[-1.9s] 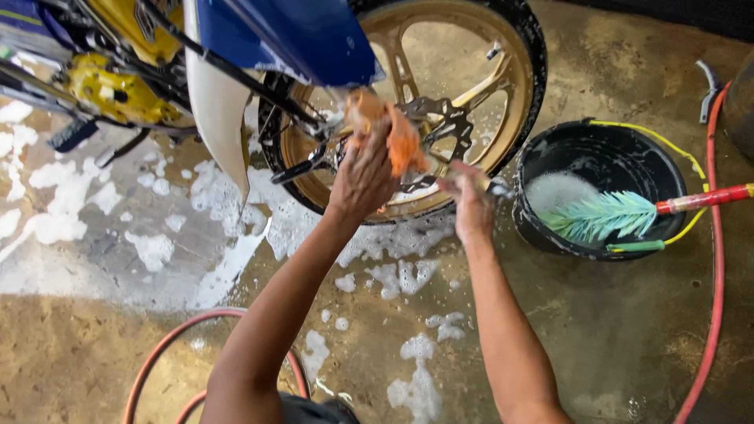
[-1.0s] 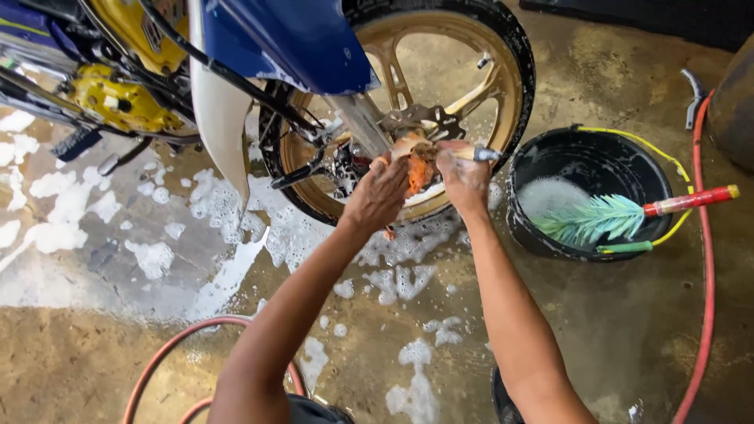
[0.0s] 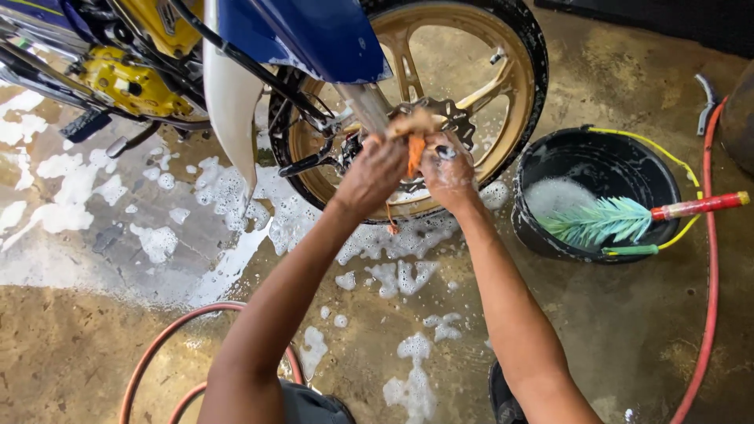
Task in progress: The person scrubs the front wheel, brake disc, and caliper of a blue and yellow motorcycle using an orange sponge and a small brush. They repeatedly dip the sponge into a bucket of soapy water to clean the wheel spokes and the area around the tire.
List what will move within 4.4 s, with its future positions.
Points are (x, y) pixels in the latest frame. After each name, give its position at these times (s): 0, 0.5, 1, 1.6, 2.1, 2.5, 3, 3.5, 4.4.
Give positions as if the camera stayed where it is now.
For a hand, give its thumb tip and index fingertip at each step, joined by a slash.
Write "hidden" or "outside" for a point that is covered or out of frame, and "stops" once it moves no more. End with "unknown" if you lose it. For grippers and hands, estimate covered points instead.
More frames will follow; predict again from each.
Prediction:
orange mesh sponge: (413, 146) (395, 147) (388, 129) (411, 134) (393, 128) (383, 122) (385, 157) (388, 168) (384, 116)
small wooden brush with black tip: (441, 148) (406, 119) (378, 120) (357, 119) (365, 131) (337, 121) (334, 112) (377, 160) (349, 139)
left hand: (393, 156)/(409, 144) (414, 153)/(419, 128) (387, 149)/(385, 140) (372, 150)/(356, 144) (373, 151)/(364, 129) (348, 114)/(338, 125) (343, 123)/(339, 126) (369, 169)/(369, 143) (359, 145)/(352, 130)
right hand: (423, 145)/(420, 138) (387, 140)/(395, 137) (380, 166)/(391, 131) (388, 148)/(416, 121) (384, 154)/(389, 131) (397, 101)/(415, 114) (390, 159)/(393, 160) (387, 158)/(389, 158) (374, 128)/(394, 115)

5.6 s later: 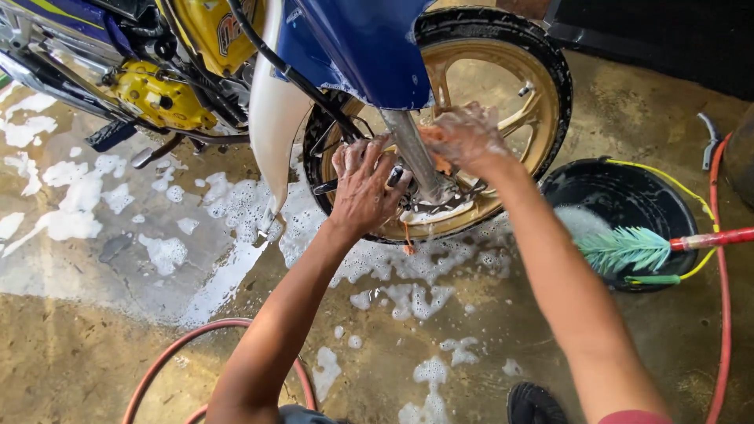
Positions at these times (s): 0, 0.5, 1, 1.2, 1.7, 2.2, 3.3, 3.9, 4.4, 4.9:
orange mesh sponge: (438, 141) (493, 139) (481, 151) (482, 145) (420, 227) hidden (386, 166) (385, 165) (383, 167) (399, 132)
small wooden brush with black tip: (395, 179) (400, 177) (391, 171) (363, 157) (376, 179) (398, 221) (489, 146) (466, 162) (477, 141) (493, 146)
left hand: (410, 177)/(395, 161) (417, 171)/(399, 166) (413, 160)/(394, 161) (406, 153)/(397, 159) (419, 182)/(417, 168) (402, 234)/(398, 238) (382, 199)/(398, 180) (399, 198)/(408, 182) (388, 191)/(404, 167) (402, 151)/(412, 125)
right hand: (435, 143)/(434, 129) (488, 125)/(498, 132) (465, 160)/(477, 146) (471, 143)/(485, 134) (431, 202)/(439, 197) (404, 220)/(409, 214) (465, 146)/(462, 161) (449, 154)/(454, 154) (460, 152)/(464, 154) (472, 148)/(462, 163)

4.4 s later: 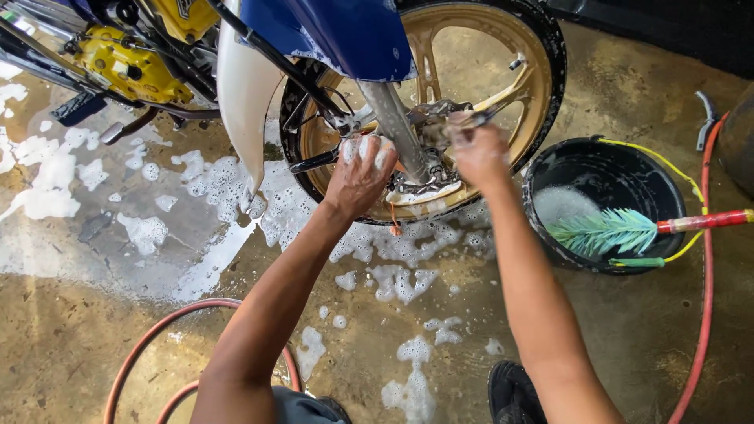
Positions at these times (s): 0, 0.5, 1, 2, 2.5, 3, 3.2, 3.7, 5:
orange mesh sponge: (372, 151) (386, 115) (372, 128) (375, 131) (375, 131) (370, 126) (375, 129) (375, 126) (369, 130)
small wooden brush with black tip: (469, 124) (484, 130) (488, 67) (455, 75) (462, 57) (445, 76) (449, 95) (447, 101) (450, 76)
left hand: (377, 176)/(393, 151) (389, 134)/(399, 106) (402, 154)/(415, 122) (410, 161)/(429, 143) (402, 166)/(416, 138) (418, 156)/(424, 131) (415, 161)/(430, 140) (413, 160)/(426, 134) (415, 156)/(421, 131)
right hand: (450, 135)/(455, 138) (462, 131)/(452, 147) (461, 59)/(468, 47) (433, 76)/(438, 70) (440, 48)/(450, 51) (427, 97)/(430, 96) (435, 83)/(439, 77) (437, 98)/(433, 72) (426, 85)/(424, 72)

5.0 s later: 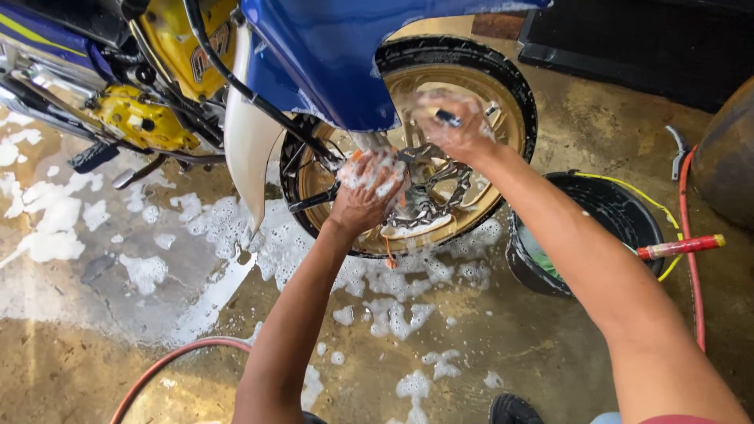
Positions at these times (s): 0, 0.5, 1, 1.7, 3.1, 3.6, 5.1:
small wooden brush with black tip: (438, 114) (436, 114) (428, 97) (466, 120) (510, 142) (514, 143) (527, 153)
left hand: (409, 186)/(414, 163) (407, 190)/(419, 178) (417, 187)/(419, 184) (407, 190)/(425, 178) (400, 178)/(410, 152) (402, 180)/(410, 150) (413, 184)/(422, 158)
right hand: (416, 123)/(414, 111) (437, 93)/(430, 89) (423, 131)/(440, 135) (460, 137)/(452, 131) (499, 141)/(501, 127) (501, 132)/(497, 131) (494, 148)/(490, 140)

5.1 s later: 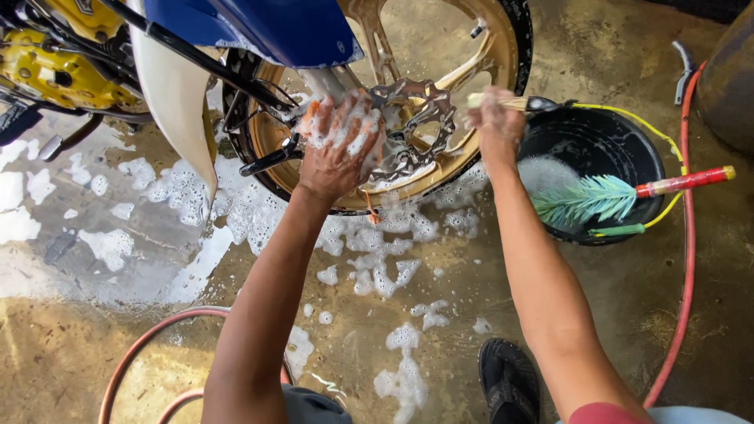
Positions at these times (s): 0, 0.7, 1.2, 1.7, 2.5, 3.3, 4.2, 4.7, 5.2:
orange mesh sponge: (323, 117) (323, 122) (316, 121) (319, 121) (319, 120) (320, 122) (338, 113) (344, 111) (352, 109)
small wooden brush with black tip: (511, 104) (454, 185) (455, 182) (460, 176) (456, 176) (474, 169) (414, 199) (420, 201) (379, 200)
left hand: (380, 149)/(388, 117) (379, 154)/(393, 120) (384, 153)/(388, 122) (376, 153)/(387, 120) (379, 157)/(388, 126) (380, 156)/(389, 115) (381, 154)/(393, 132) stops
right hand: (474, 100)/(469, 91) (440, 175)/(451, 167) (439, 177)/(439, 169) (442, 173)/(443, 159) (435, 169)/(440, 156) (475, 165)/(475, 157) (408, 190)/(405, 188) (406, 194)/(404, 195) (369, 210)/(374, 200)

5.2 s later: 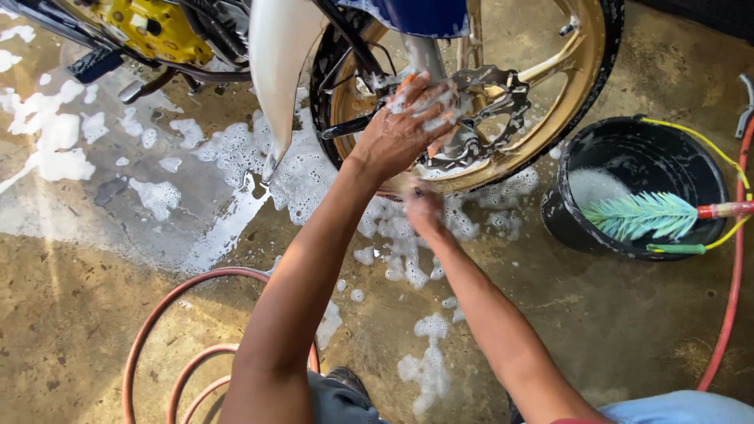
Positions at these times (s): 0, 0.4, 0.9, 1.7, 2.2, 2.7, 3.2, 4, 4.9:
orange mesh sponge: (412, 92) (416, 91) (417, 92) (406, 111) (321, 105) (317, 100) (352, 135) (368, 153) (363, 106)
small wooden brush with black tip: (415, 190) (411, 191) (400, 189) (401, 169) (383, 184) (387, 190) (416, 188) (477, 190) (610, 192)
left hand: (430, 132)/(454, 121) (429, 128)/(455, 119) (430, 126)/(453, 110) (399, 137)/(425, 118) (311, 107)/(302, 79) (314, 117)/(310, 99) (342, 154)/(356, 128) (351, 157)/(372, 141) (342, 133)/(349, 96)
right hand: (404, 198)/(409, 189) (399, 190)/(396, 189) (395, 185)/(395, 191) (380, 169)/(377, 170) (368, 174)/(367, 163) (368, 181)/(370, 168) (412, 186)/(409, 182) (459, 189)/(459, 180) (596, 198)/(603, 213)

